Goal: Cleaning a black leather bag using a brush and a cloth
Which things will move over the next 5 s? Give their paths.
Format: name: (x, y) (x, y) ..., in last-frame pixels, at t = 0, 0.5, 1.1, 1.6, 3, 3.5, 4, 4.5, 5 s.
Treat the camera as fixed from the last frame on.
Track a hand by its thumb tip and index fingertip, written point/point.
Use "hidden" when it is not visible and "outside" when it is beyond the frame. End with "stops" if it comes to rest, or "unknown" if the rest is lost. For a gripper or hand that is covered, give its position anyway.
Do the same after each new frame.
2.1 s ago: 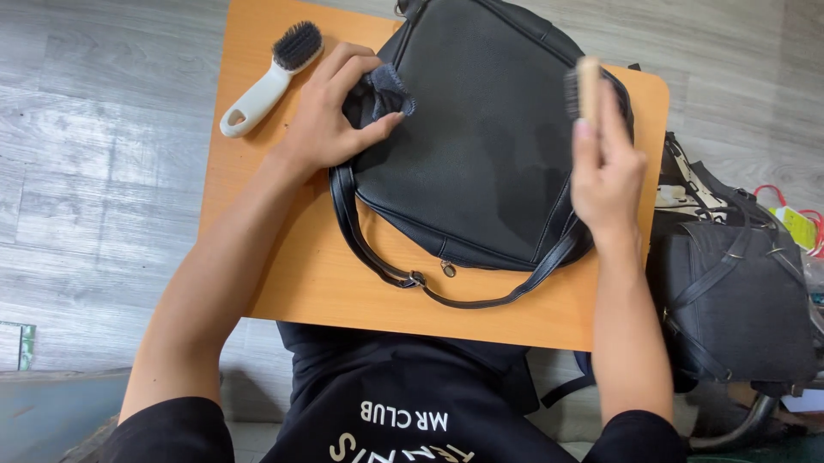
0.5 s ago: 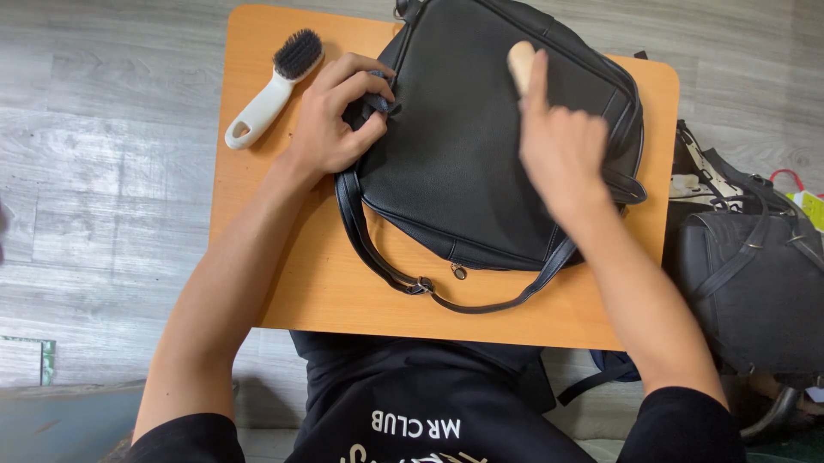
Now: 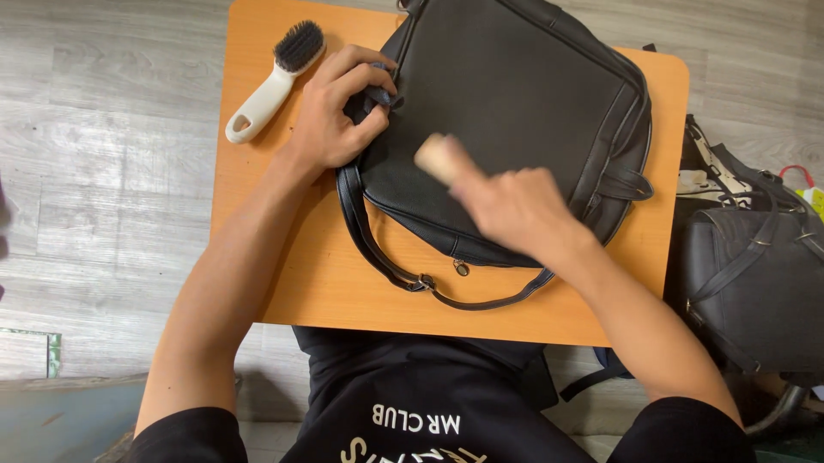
wooden brush: (451, 167) (455, 188) (538, 107) (468, 154) (482, 142) (480, 142) (516, 116) (551, 105) (487, 144)
right hand: (468, 190)/(455, 141) (477, 194)/(460, 147) (521, 139)/(528, 89) (487, 154)/(472, 113) (493, 161)/(499, 139) (488, 160)/(513, 158) (518, 134)/(536, 131) (541, 126)/(557, 122) (495, 168)/(511, 157)

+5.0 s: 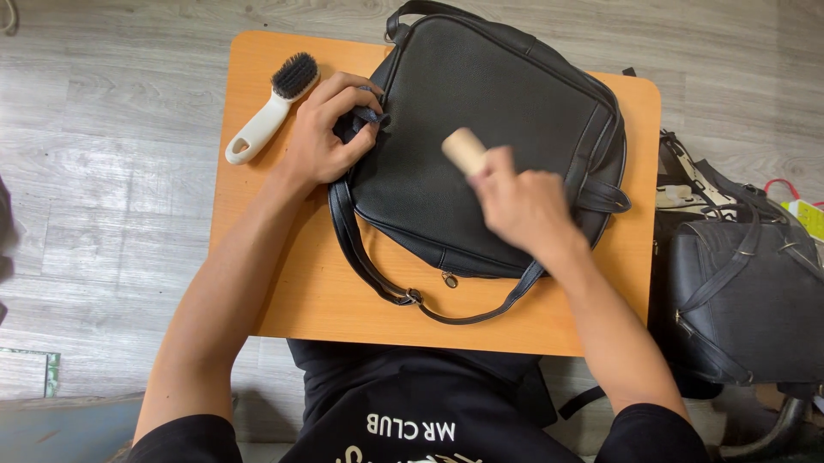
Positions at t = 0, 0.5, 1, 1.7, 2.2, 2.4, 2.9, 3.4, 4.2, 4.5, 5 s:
wooden brush: (472, 159) (448, 181) (497, 139) (454, 168) (488, 140) (468, 153) (501, 136) (564, 98) (555, 101) (550, 102) (544, 105)
dark blue-gray cloth: (362, 120) (360, 119) (364, 120) (360, 119) (361, 119) (361, 119) (360, 119) (367, 103) (497, 224) (446, 108) (376, 78)
left hand: (374, 123)/(379, 114) (374, 122)/(378, 114) (376, 124)/(381, 115) (375, 124)/(379, 114) (374, 122)/(379, 113) (374, 122)/(378, 114) (374, 123)/(378, 113) (380, 116)/(369, 90) (487, 219)/(496, 201) (451, 120)/(453, 96) (380, 83)/(371, 60)
right hand: (480, 181)/(496, 171) (463, 187)/(474, 165) (501, 157)/(515, 147) (470, 179)/(466, 143) (493, 163)/(488, 133) (478, 171)/(467, 140) (510, 152)/(494, 114) (562, 122)/(565, 82) (560, 118)/(566, 85) (555, 121)/(559, 88) (537, 133)/(541, 84)

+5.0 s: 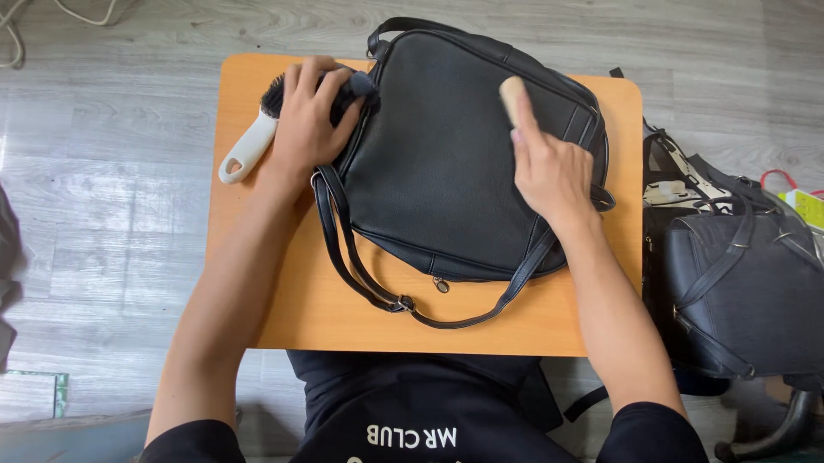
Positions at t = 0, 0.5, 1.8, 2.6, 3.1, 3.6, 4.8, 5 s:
wooden brush: (519, 109) (447, 86) (433, 83) (414, 105) (430, 71) (435, 82) (462, 149) (495, 116)
dark blue-gray cloth: (354, 93) (345, 95) (345, 93) (345, 95) (346, 92) (347, 93) (425, 98) (436, 99)
left hand: (359, 97)/(348, 76) (353, 101)/(341, 79) (353, 99)/(338, 79) (352, 99)/(339, 80) (353, 98)/(339, 78) (354, 99)/(340, 78) (416, 85)/(425, 72) (426, 99)/(428, 84)
right hand: (515, 137)/(514, 89) (449, 120)/(432, 75) (444, 111)/(418, 68) (427, 123)/(398, 90) (433, 102)/(416, 65) (438, 108)/(424, 65) (476, 168)/(465, 137) (505, 142)/(510, 106)

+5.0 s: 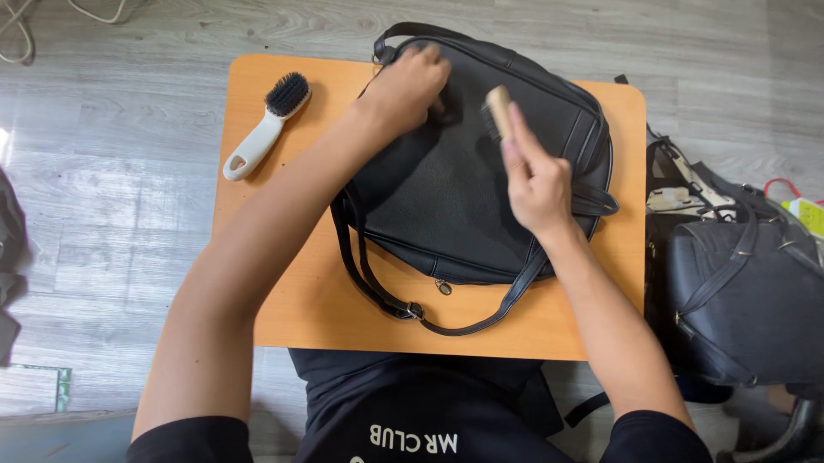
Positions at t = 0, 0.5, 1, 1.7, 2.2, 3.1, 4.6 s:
wooden brush: (500, 121) (591, 96) (591, 97) (581, 98) (455, 173) (477, 160) (563, 108)
dark blue-gray cloth: (440, 103) (497, 215) (507, 221) (446, 232) (383, 91) (376, 89) (477, 149)
left hand: (430, 102)/(433, 88) (486, 215)/(496, 195) (502, 222)/(509, 203) (435, 240)/(444, 216) (399, 99)/(381, 78) (388, 96)/(370, 78) (465, 154)/(477, 132)
right hand: (508, 147)/(514, 112) (587, 119)/(606, 89) (586, 121)/(606, 91) (579, 122)/(597, 90) (468, 192)/(452, 157) (491, 179)/(473, 139) (564, 129)/(574, 99)

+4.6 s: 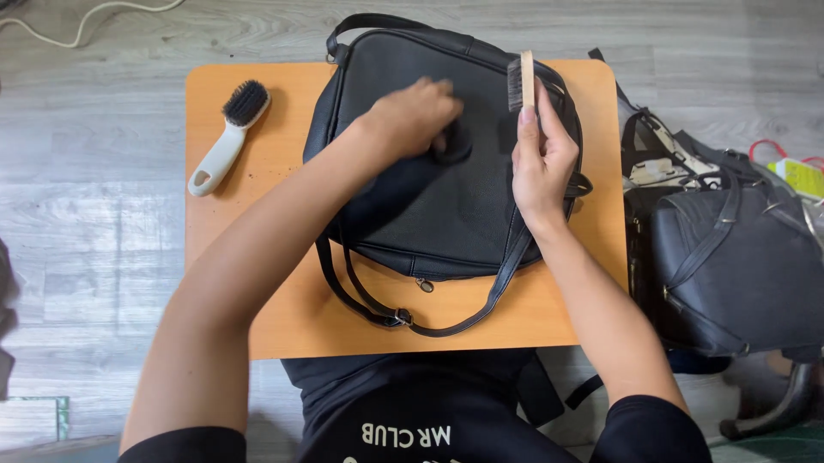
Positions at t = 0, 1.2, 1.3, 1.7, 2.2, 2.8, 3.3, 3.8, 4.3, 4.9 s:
wooden brush: (524, 89) (487, 105) (426, 161) (412, 171) (432, 150) (477, 105) (481, 106) (408, 177) (425, 149) (406, 136)
dark blue-gray cloth: (448, 139) (386, 112) (383, 104) (376, 93) (382, 97) (440, 214) (440, 202) (346, 89) (348, 93) (335, 88)
left hand: (436, 145)/(445, 121) (386, 122)/(373, 102) (387, 117)/(368, 99) (378, 106)/(359, 91) (384, 110)/(366, 99) (436, 222)/(436, 192) (434, 204)/(432, 176) (350, 73)/(356, 82) (347, 73)/(356, 83) (328, 69)/(337, 84)
right hand: (527, 111)/(535, 78) (486, 134)/(497, 98) (443, 181)/(434, 156) (427, 189)/(415, 165) (449, 171)/(431, 145) (490, 130)/(492, 97) (493, 130)/(494, 99) (432, 183)/(414, 156) (439, 165)/(427, 135) (420, 158)/(404, 132)

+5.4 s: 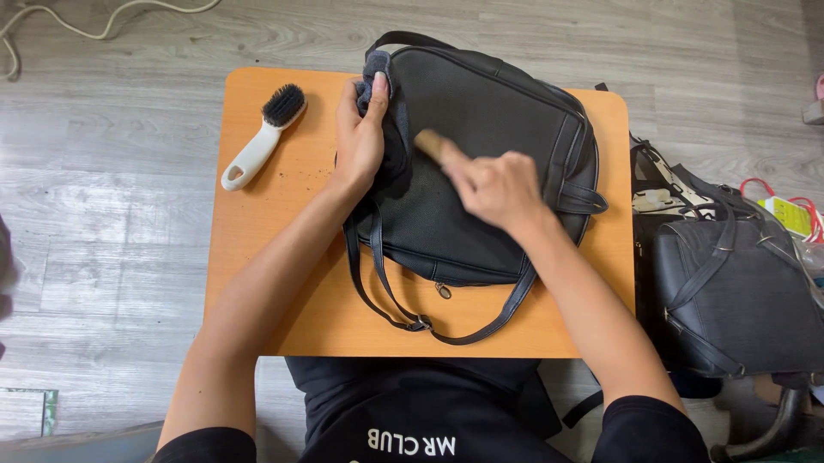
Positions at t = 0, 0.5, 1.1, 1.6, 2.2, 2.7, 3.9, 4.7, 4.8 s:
wooden brush: (443, 152) (472, 124) (433, 167) (455, 137) (443, 147) (444, 150) (500, 103) (443, 159) (432, 183)
dark blue-gray cloth: (381, 95) (388, 98) (391, 98) (393, 99) (395, 102) (397, 99) (447, 169) (402, 118) (404, 118)
left hand: (380, 79)/(385, 88) (391, 80)/(390, 92) (393, 82)/(393, 92) (397, 83)/(394, 95) (398, 85)/(395, 97) (401, 85)/(398, 93) (457, 180)/(446, 163) (409, 124)/(388, 115) (410, 117)/(386, 114)
right hand: (459, 164)/(438, 133) (471, 148)/(462, 112) (443, 176)/(429, 149) (463, 157)/(452, 128) (452, 166)/(440, 134) (460, 159)/(441, 134) (508, 122)/(509, 96) (453, 179)/(443, 164) (446, 189)/(434, 173)

